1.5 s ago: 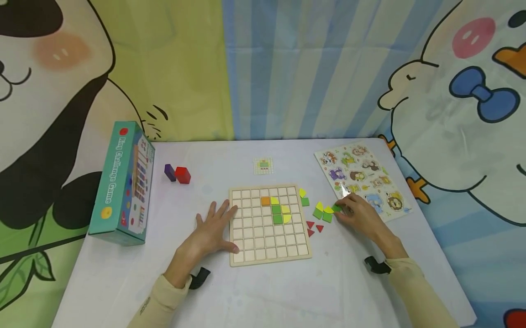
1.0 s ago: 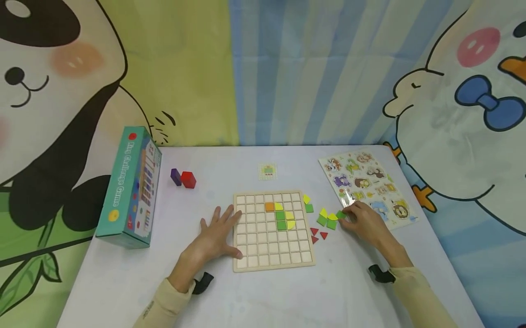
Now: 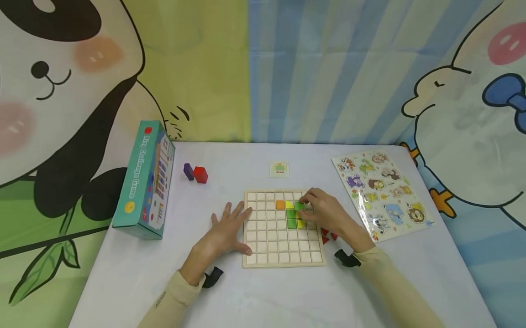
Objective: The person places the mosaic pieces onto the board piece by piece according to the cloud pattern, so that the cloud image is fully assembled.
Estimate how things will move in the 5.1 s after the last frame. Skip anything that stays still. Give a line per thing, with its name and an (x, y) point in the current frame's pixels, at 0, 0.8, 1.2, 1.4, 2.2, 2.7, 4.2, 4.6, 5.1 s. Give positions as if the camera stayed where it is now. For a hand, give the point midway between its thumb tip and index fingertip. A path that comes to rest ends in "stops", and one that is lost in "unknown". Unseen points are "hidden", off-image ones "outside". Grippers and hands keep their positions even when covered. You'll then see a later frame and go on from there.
green square tile: (299, 206) (281, 214) stops
green square tile: (343, 225) (343, 225) (343, 225) (343, 225) (343, 225) (347, 223) (310, 206) (285, 219) (282, 223)
right hand: (299, 210) (280, 216) (300, 213) (318, 214) (344, 229) (347, 227) (312, 212) (286, 222) (282, 225)

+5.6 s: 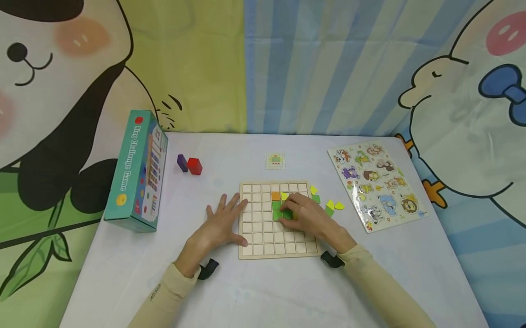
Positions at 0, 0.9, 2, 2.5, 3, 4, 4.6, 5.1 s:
yellow mosaic piece: (339, 206) (339, 206) (341, 207) (341, 206) (323, 199) (267, 195) stops
right hand: (279, 217) (327, 205) (341, 210) (336, 207) (320, 201) (263, 197) stops

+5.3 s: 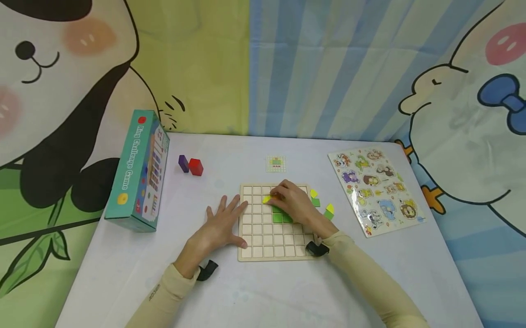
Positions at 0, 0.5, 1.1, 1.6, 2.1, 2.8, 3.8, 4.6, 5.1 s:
green square tile: (329, 215) (329, 215) (329, 215) (330, 216) (330, 214) (328, 215) (269, 206) stops
right hand: (268, 199) (305, 195) (325, 213) (330, 219) (331, 218) (328, 219) (268, 209) (271, 210) (303, 203)

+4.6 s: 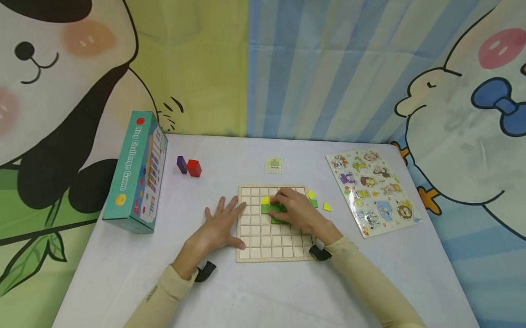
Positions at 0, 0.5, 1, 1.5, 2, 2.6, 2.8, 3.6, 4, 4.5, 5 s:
green square tile: (314, 203) (314, 203) (314, 203) (314, 204) (313, 203) (281, 202) (267, 209) (265, 218) stops
right hand: (269, 211) (302, 204) (316, 206) (313, 207) (313, 207) (277, 206) (268, 213) (263, 221) (263, 222) (262, 222) (279, 214)

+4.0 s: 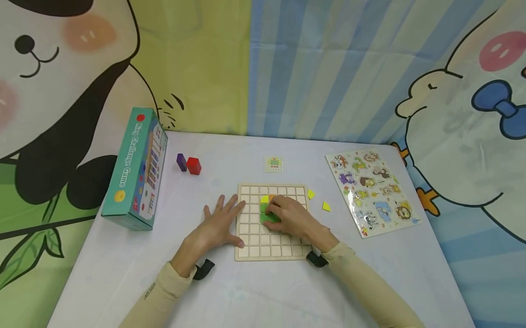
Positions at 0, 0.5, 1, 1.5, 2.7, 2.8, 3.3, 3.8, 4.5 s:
yellow mosaic piece: (326, 206) (326, 206) (326, 206) (326, 206) (324, 207) (324, 206) (302, 200) (265, 203) (254, 209)
right hand: (263, 221) (261, 221) (278, 213) (317, 208) (322, 210) (323, 209) (300, 204) (265, 206) (252, 211)

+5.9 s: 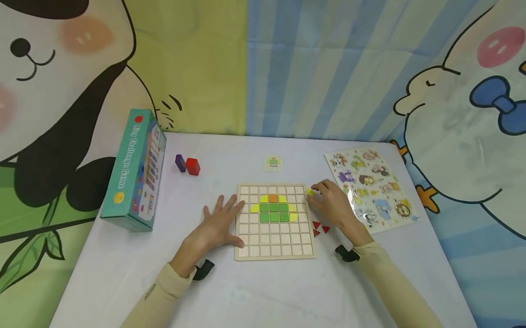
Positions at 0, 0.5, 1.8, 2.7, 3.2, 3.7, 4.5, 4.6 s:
yellow mosaic piece: (310, 192) (310, 192) (284, 194) (254, 216) stops
right hand: (307, 194) (311, 195) (284, 199) (254, 218) stops

